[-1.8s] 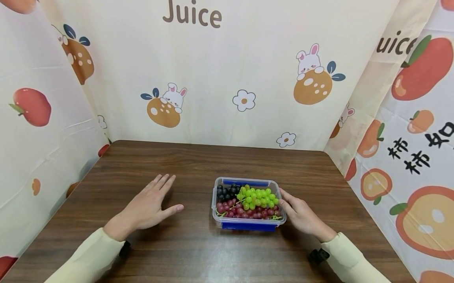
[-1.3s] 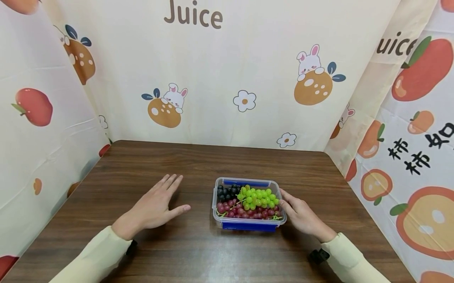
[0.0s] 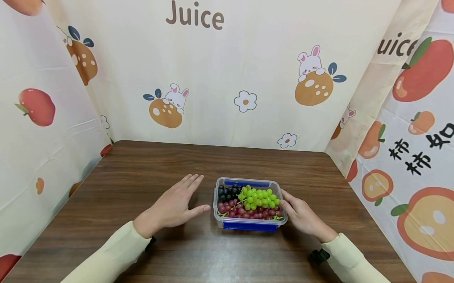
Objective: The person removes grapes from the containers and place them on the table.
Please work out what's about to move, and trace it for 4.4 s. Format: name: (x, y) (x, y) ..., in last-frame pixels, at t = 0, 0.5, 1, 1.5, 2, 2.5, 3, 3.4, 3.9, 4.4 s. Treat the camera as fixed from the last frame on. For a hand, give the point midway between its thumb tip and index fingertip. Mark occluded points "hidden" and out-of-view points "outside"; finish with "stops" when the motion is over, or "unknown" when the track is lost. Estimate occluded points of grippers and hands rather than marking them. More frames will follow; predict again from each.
left hand: (205, 192) (215, 191) (225, 191) (233, 192) (243, 192) (250, 193) (256, 195) (261, 197) (262, 201) (260, 203)

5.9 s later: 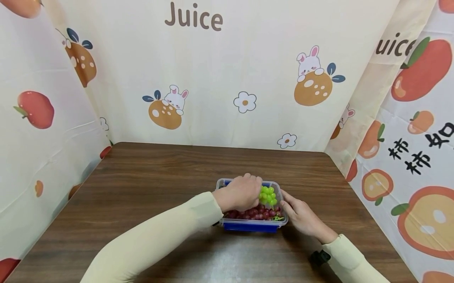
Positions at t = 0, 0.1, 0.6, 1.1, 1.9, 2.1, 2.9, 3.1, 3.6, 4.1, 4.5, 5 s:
bunch of green grapes: (261, 196) (261, 194) (260, 186) (244, 168) (217, 161) (213, 160) (198, 166) (198, 171) (196, 175) (198, 178) stops
left hand: (258, 196) (259, 195) (256, 186) (239, 170) (214, 164) (209, 164) (194, 169) (192, 171) (191, 179) (196, 178) (196, 172) (201, 166)

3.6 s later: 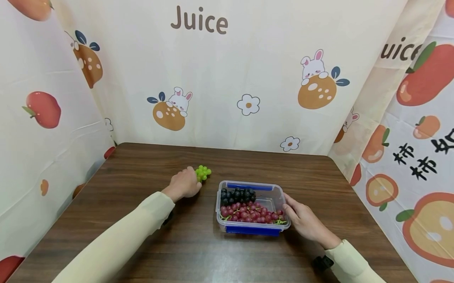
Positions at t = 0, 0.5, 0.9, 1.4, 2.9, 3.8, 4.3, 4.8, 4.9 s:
left hand: (194, 180) (199, 180) (199, 173) (204, 167) (236, 183) (246, 191) (245, 195) (245, 197) (245, 199)

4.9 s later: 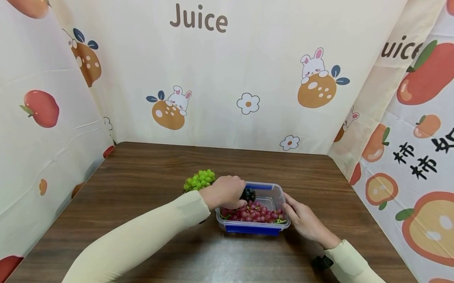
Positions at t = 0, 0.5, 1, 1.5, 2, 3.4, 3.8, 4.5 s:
left hand: (244, 199) (243, 205) (243, 206) (241, 204) (241, 203) (245, 195) (248, 194) (250, 191)

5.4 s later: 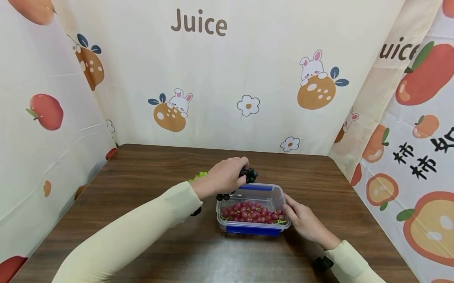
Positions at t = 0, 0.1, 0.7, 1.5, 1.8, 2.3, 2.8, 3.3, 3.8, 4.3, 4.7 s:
bunch of black grapes: (240, 180) (237, 178) (224, 170) (201, 168) (194, 169) (184, 169) (179, 173) (178, 180) stops
left hand: (246, 176) (244, 174) (229, 165) (206, 161) (198, 160) (188, 159) (181, 163) (180, 169) (178, 171) (181, 171) (183, 165)

